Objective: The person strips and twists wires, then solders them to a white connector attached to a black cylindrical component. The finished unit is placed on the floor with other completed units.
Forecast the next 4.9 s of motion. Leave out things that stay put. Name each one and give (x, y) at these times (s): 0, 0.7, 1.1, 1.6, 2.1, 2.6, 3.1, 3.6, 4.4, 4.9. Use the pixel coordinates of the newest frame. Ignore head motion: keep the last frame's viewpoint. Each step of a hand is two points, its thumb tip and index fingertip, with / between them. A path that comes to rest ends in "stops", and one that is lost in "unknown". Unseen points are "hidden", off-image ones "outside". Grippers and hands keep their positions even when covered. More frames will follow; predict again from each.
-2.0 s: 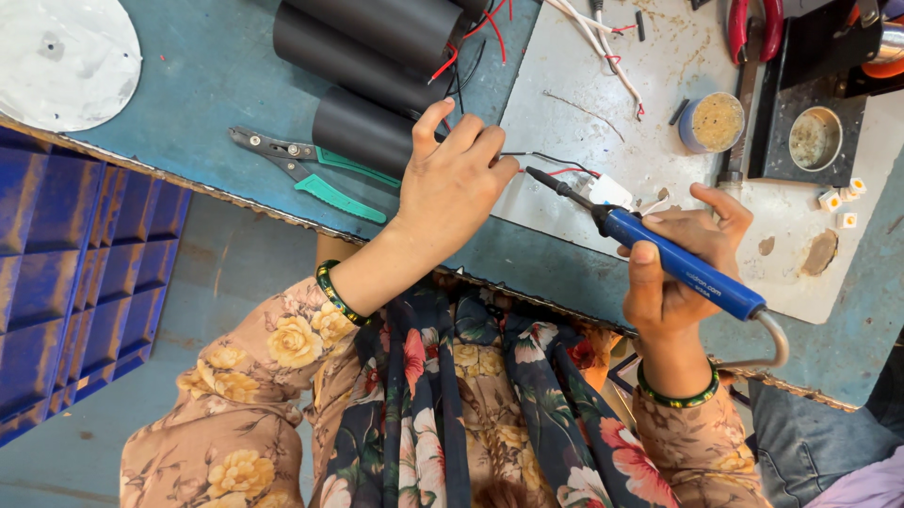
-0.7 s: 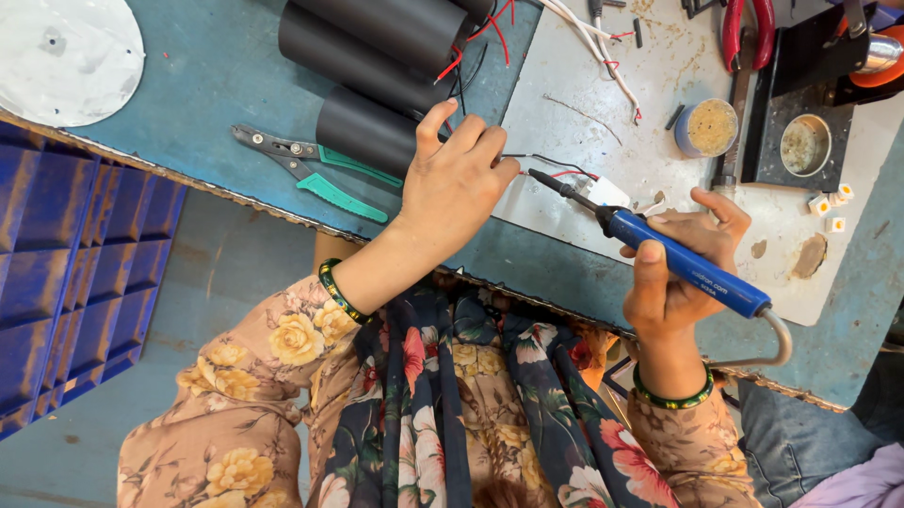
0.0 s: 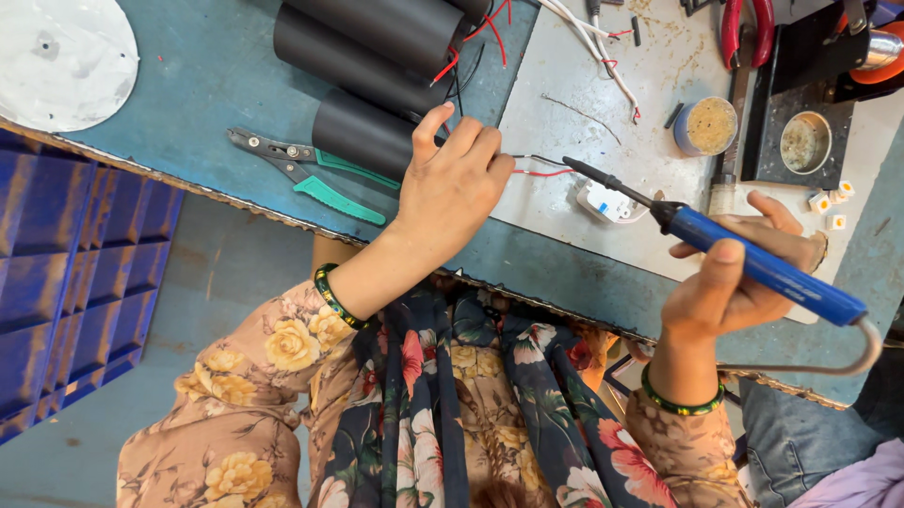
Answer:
blue soldering iron: (727, 248) (707, 261) (673, 258) (645, 270) (677, 270) (799, 247) outside outside hidden hidden
black cylindrical housing: (369, 137) (373, 137) (372, 138) (368, 138) (369, 136) (370, 135) (371, 141) (387, 149) (385, 135) (385, 135)
left hand: (492, 169)/(494, 170) (503, 172)/(502, 174) (500, 169)/(501, 176) (499, 170)/(498, 179) (498, 171)/(499, 178) (496, 173)/(503, 171) (511, 186)/(514, 170) (523, 187)/(519, 182) (533, 192)/(531, 190) (536, 191)/(527, 190)
right hand: (727, 247)/(739, 228) (710, 254)/(719, 233) (659, 247)/(673, 229) (627, 253)/(647, 243) (666, 258)/(683, 240) (821, 255)/(816, 228) outside outside (558, 200)/(561, 192) (557, 199)/(554, 193)

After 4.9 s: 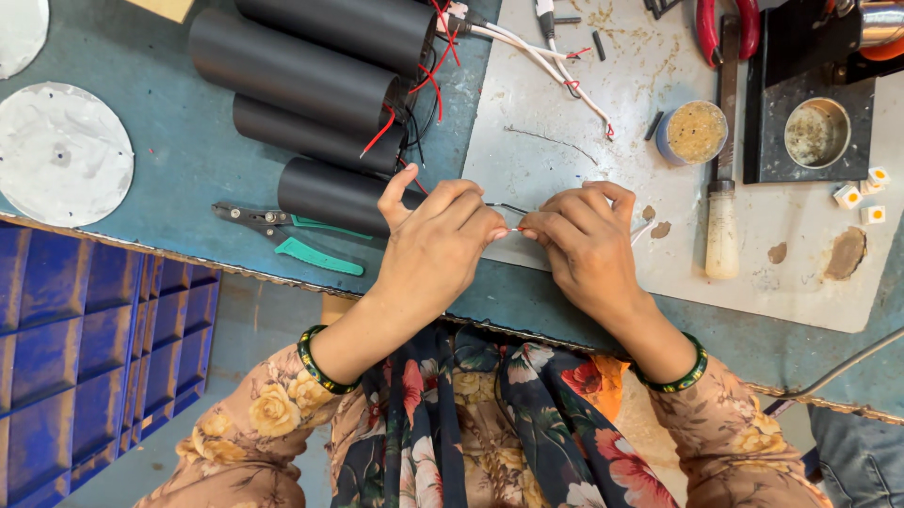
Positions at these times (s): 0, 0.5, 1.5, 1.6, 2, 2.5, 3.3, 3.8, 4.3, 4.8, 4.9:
black cylindrical housing: (343, 196) (343, 196) (343, 196) (343, 196) (343, 196) (343, 196) (356, 202) (383, 215) (417, 311) (428, 349) (431, 352)
white connector with wires: hidden hidden hidden hidden hidden hidden (595, 222) (649, 234) (474, 285) (442, 349) (449, 355)
left hand: (502, 228)/(493, 227) (498, 242)/(494, 238) (485, 229)/(487, 224) (485, 229)/(487, 225) (493, 230)/(493, 229) (490, 231)/(490, 229) (428, 257)/(431, 191) (428, 262)/(391, 175) (462, 370)/(432, 257) (476, 379)/(448, 289) (479, 392)/(454, 306)
right hand: (533, 229)/(527, 225) (525, 243)/(531, 237) (546, 228)/(543, 227) (546, 227)/(542, 227) (532, 237)/(540, 229) (526, 239)/(534, 233) (581, 247)/(615, 194) (627, 266)/(669, 226) (472, 351)/(515, 314) (457, 393)/(458, 369) (472, 394)/(450, 357)

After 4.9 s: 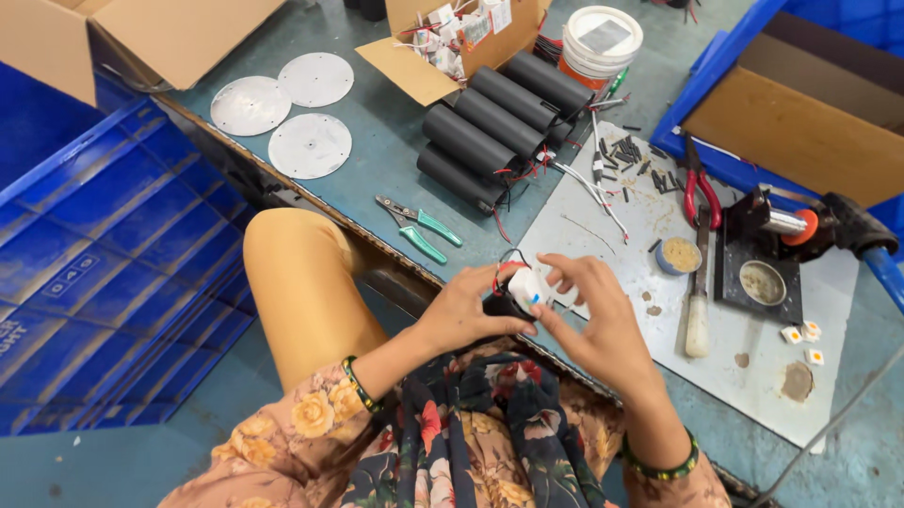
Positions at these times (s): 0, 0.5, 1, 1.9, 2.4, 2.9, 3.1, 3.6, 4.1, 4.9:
black cylindrical housing: (506, 299) (516, 307) (464, 302) (294, 305) (243, 202) (243, 75) outside outside outside outside
white connector with wires: (527, 288) (583, 262) (508, 244) (292, 291) (247, 181) (248, 57) outside outside outside outside
left hand: (530, 333)/(529, 273) (534, 344)/(529, 277) (494, 333)/(466, 269) (328, 323)/(285, 274) (282, 214)/(243, 175) (265, 101)/(243, 46) (254, 45)/(239, 9) (247, 4)/outside outside outside
right hand: (538, 308)/(543, 263) (592, 277)/(612, 238) (529, 252)/(531, 212) (341, 307)/(315, 248) (302, 233)/(290, 180) (281, 123)/(277, 62) (313, 35)/outside outside (357, 9)/outside (403, 201)/(410, 197)

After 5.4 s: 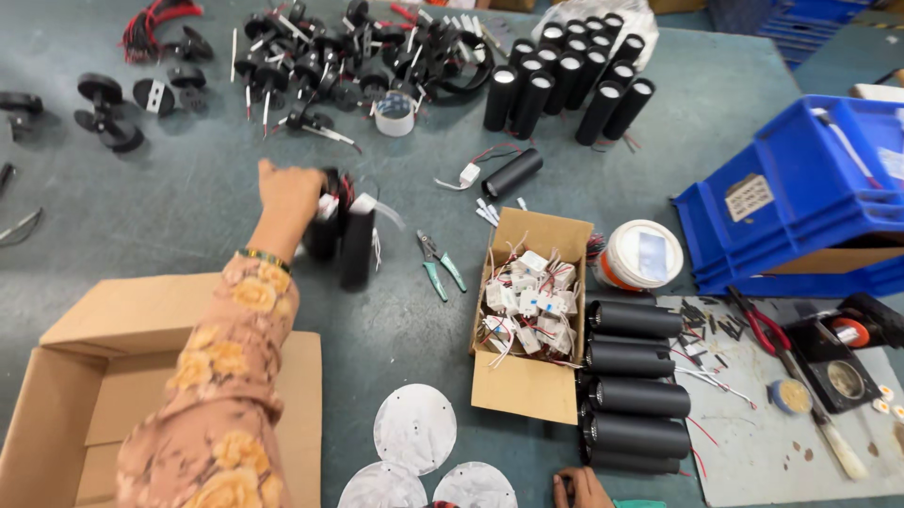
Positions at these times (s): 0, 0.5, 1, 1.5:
black cylindrical housing: (322, 231) (340, 198) (327, 186) (327, 186)
white connector with wires: (326, 207) (341, 177) (326, 171) (326, 171)
black cylinder with white connector on top: (357, 243) (374, 194) (374, 194) (390, 202)
black cylinder with dangling white connector: (333, 244) (318, 205) (305, 169) (305, 169)
black cylindrical housing: (339, 200) (353, 169) (335, 155) (335, 155)
left hand: (309, 190)/(318, 195) (325, 165)/(330, 168) (313, 139)/(313, 117) (387, 164)/(382, 151)
right hand: (547, 460)/(554, 460) (560, 456)/(569, 462) (551, 440)/(560, 445) (570, 454)/(580, 460)

